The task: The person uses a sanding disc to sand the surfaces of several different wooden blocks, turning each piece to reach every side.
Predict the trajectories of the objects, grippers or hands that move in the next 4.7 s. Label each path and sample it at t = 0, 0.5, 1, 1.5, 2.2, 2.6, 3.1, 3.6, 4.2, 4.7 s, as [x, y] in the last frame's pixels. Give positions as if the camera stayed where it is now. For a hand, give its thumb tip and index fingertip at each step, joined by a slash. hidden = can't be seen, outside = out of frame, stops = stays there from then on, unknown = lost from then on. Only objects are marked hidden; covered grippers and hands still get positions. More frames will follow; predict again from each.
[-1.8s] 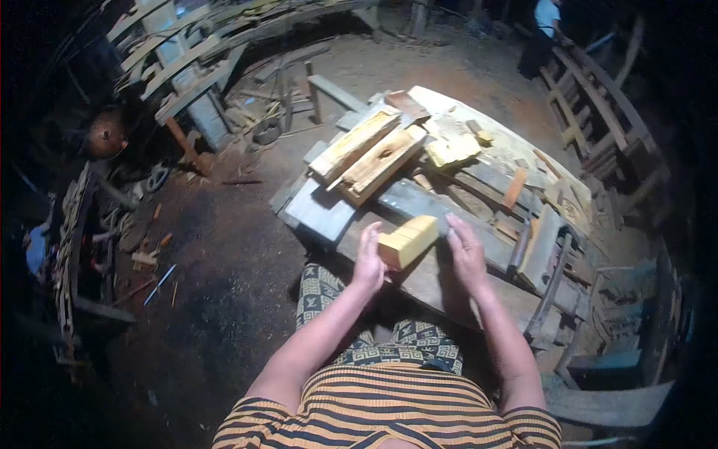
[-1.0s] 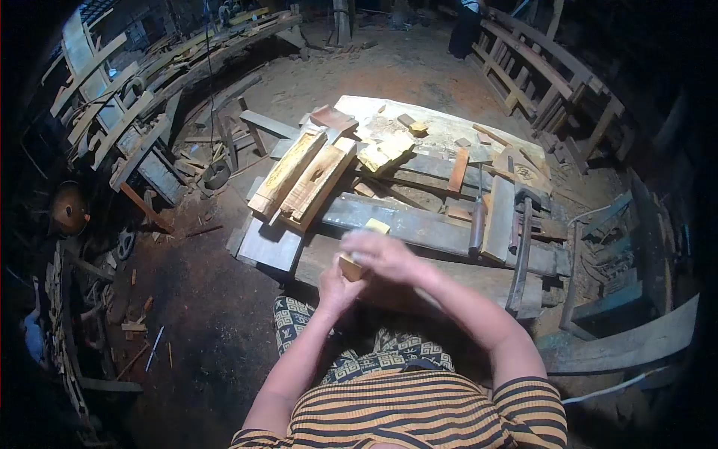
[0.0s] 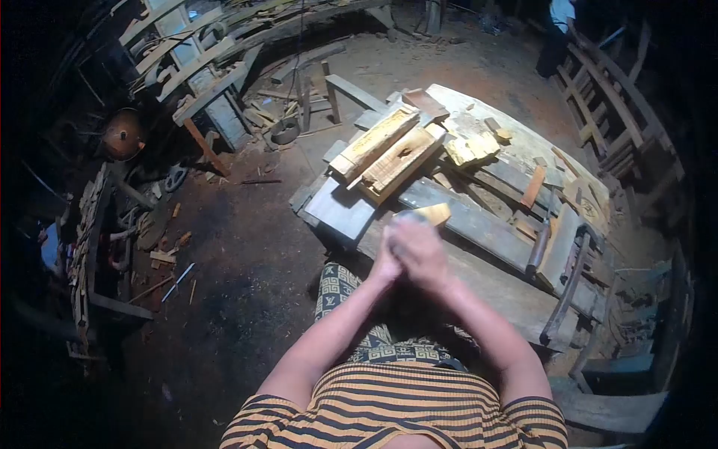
round grey-blue sanding disc: [408, 226] [437, 204] [440, 209] [442, 214] [428, 244] [496, 262] [488, 283] [492, 283] [496, 288] [487, 287]
short yellow wooden wedge block: [425, 218] [416, 228] [417, 224] [411, 228] [420, 229] [412, 238] [401, 243] [426, 212] [514, 162] [528, 174]
left hand: [412, 238]/[401, 220] [390, 224]/[396, 219] [387, 222]/[402, 223] [385, 220]/[402, 222] [399, 237]/[405, 234] [403, 237]/[411, 234] [385, 242]/[390, 238] [419, 206]/[433, 213] [528, 154]/[521, 158] [531, 201]/[521, 180]
right hand: [399, 247]/[394, 228] [429, 219]/[429, 200] [419, 232]/[415, 218] [439, 228]/[437, 209] [415, 263]/[411, 246] [488, 282]/[491, 264] [475, 302]/[477, 281] [479, 306]/[484, 284] [481, 307]/[486, 288] [477, 308]/[478, 283]

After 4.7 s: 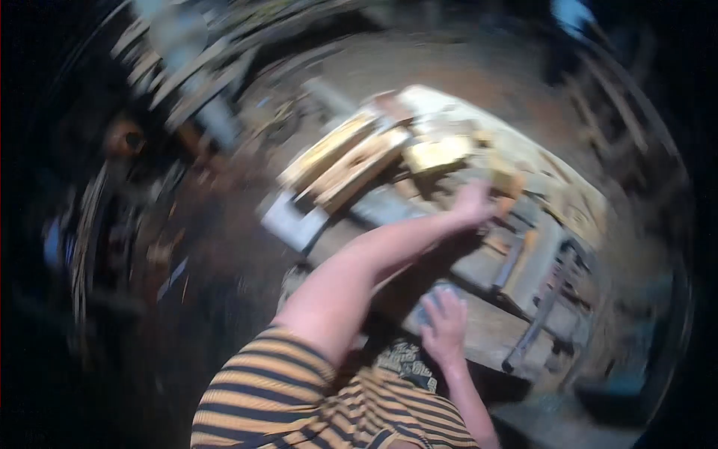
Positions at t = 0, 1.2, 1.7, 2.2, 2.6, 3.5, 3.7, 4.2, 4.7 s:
round grey-blue sanding disc: [438, 305] [431, 300] [432, 300] [435, 302] [437, 303] [438, 303] [439, 306] [503, 323] [521, 313]
left hand: [498, 212]/[490, 187] [397, 289]/[403, 253] [397, 287]/[403, 254] [396, 289]/[403, 255] [396, 288]/[404, 257] [398, 291]/[405, 258] [400, 290]/[407, 257] [426, 296]/[433, 266] [527, 294]/[530, 270]
right hand: [426, 326]/[427, 301] [417, 316]/[428, 291] [418, 315]/[433, 291] [415, 316]/[434, 292] [416, 317]/[435, 293] [421, 316]/[436, 295] [423, 318]/[436, 298] [519, 324]/[520, 309] [542, 311]/[530, 299]

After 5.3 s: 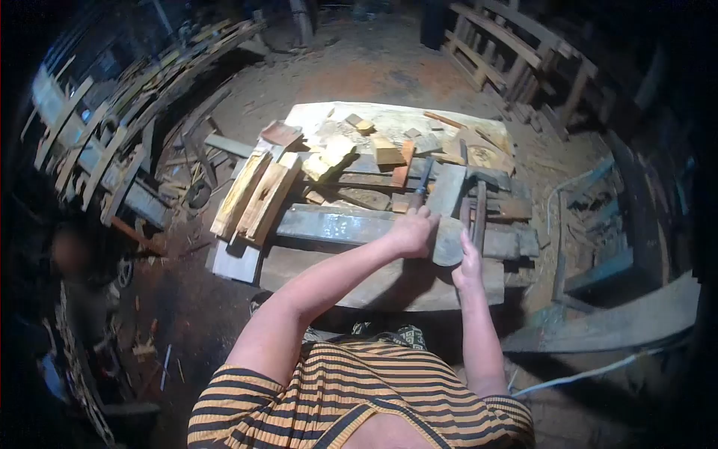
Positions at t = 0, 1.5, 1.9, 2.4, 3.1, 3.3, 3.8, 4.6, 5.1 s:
round grey-blue sanding disc: [449, 241] [360, 216] [297, 275] [297, 279] [305, 263] [349, 215] [365, 220] [296, 281] [312, 260]
long wooden block with one grey face: [445, 195] [330, 252] [338, 248] [341, 246] [341, 246] [331, 257] [333, 253] [342, 246] [341, 245]
left hand: [422, 249]/[435, 215] [312, 292]/[297, 263] stops
right hand: [466, 231]/[450, 223] [349, 230]/[349, 217] [295, 302]/[286, 293] [294, 300]/[285, 288] [306, 277]/[300, 269] [333, 228]/[331, 217] [351, 235]/[350, 221] [292, 301]/[285, 291] [303, 279]/[300, 272]

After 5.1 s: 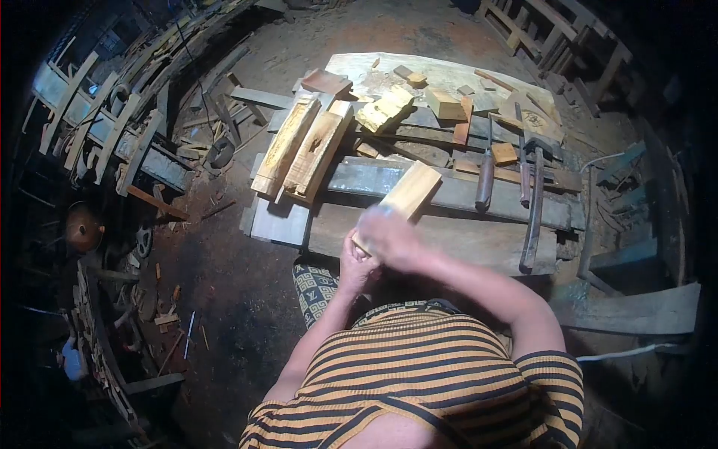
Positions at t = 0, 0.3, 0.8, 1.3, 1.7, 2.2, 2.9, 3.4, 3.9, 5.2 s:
round grey-blue sanding disc: [379, 220] [424, 167] [393, 206] [405, 167] [415, 154] [410, 157] [410, 161] [431, 153] [397, 198] [390, 226]
long wooden block with one grey face: [401, 203] [393, 212] [394, 199] [381, 206] [380, 199] [378, 201] [377, 204] [390, 202] [393, 206] [414, 203]
left hand: [382, 255]/[359, 227] [384, 255]/[359, 225] [372, 242]/[358, 223] [362, 234]/[366, 225] [352, 231]/[364, 228] [346, 232]/[362, 226] [351, 234]/[362, 227] [366, 243]/[354, 222] [372, 250]/[352, 218] [373, 251]/[377, 228]
right hand: [369, 241]/[365, 233] [411, 175]/[409, 164] [383, 231]/[376, 211] [392, 188]/[389, 171] [400, 171]/[395, 154] [399, 177]/[393, 161] [401, 181]/[395, 163] [422, 151]/[417, 139] [388, 219]/[382, 206] [380, 254]/[374, 236]

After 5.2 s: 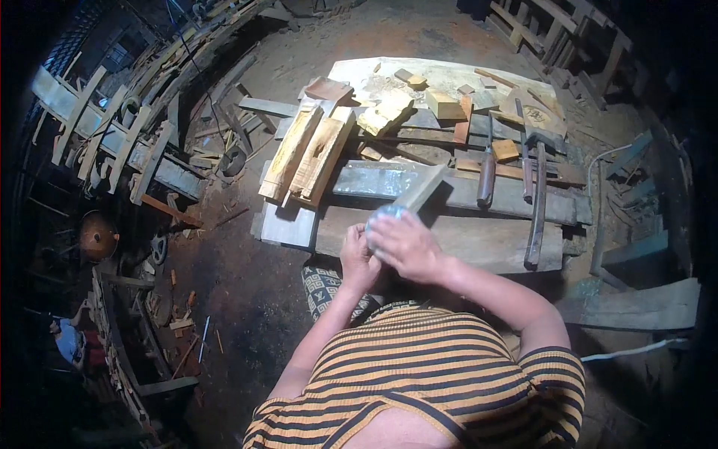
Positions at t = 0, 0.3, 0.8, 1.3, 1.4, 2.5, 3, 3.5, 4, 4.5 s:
round grey-blue sanding disc: [388, 224] [443, 179] [438, 174] [453, 175] [442, 167] [424, 162] [383, 201] [359, 220] [365, 241] [364, 234]
long wooden block with one grey face: [413, 202] [409, 218] [408, 221] [416, 216] [406, 213] [385, 200] [380, 203] [386, 196] stops
left hand: [375, 251]/[377, 228] [374, 250]/[376, 222] [388, 255]/[357, 216] [389, 257]/[391, 230] [384, 253]/[378, 226] [370, 234]/[364, 224] [375, 248]/[351, 222] [370, 246]/[348, 223] stops
right hand: [380, 252]/[373, 235] [432, 193]/[431, 179] [427, 178]/[425, 166] [442, 173]/[439, 167] [436, 175]/[432, 162] [415, 168]/[412, 158] [379, 222]/[371, 212] [354, 241]/[347, 232] [363, 268]/[357, 254] [358, 258]/[349, 242]

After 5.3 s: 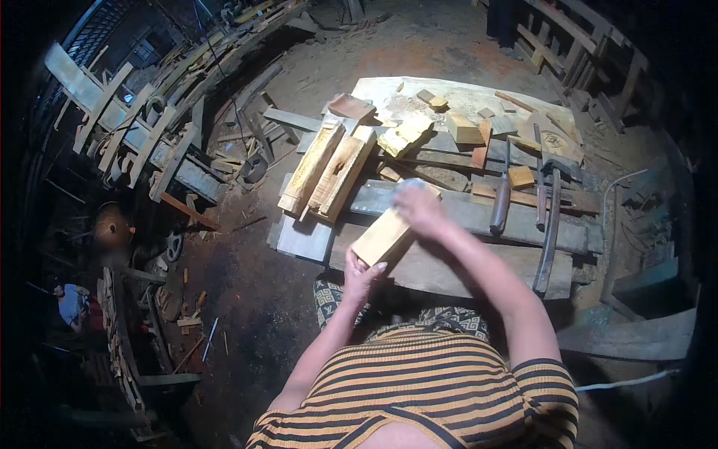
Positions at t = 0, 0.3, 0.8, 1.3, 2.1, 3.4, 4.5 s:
round grey-blue sanding disc: [411, 193] [383, 240] [411, 177] [365, 240] [424, 185] stops
long wooden block with one grey face: [392, 227] [400, 219] [380, 218] [389, 201] [389, 224] [392, 229] [392, 230]
left hand: [385, 264]/[364, 240] [384, 263]/[365, 242] [367, 244]/[366, 240] [366, 248]/[361, 241] [378, 257]/[367, 238] [391, 266]/[368, 243] [389, 265]/[367, 242]
right hand: [397, 210]/[393, 200] [376, 263]/[371, 251] [398, 197]/[397, 178] [365, 267]/[353, 252] [412, 196]/[411, 184] [412, 198]/[411, 188] [407, 191]/[405, 182]

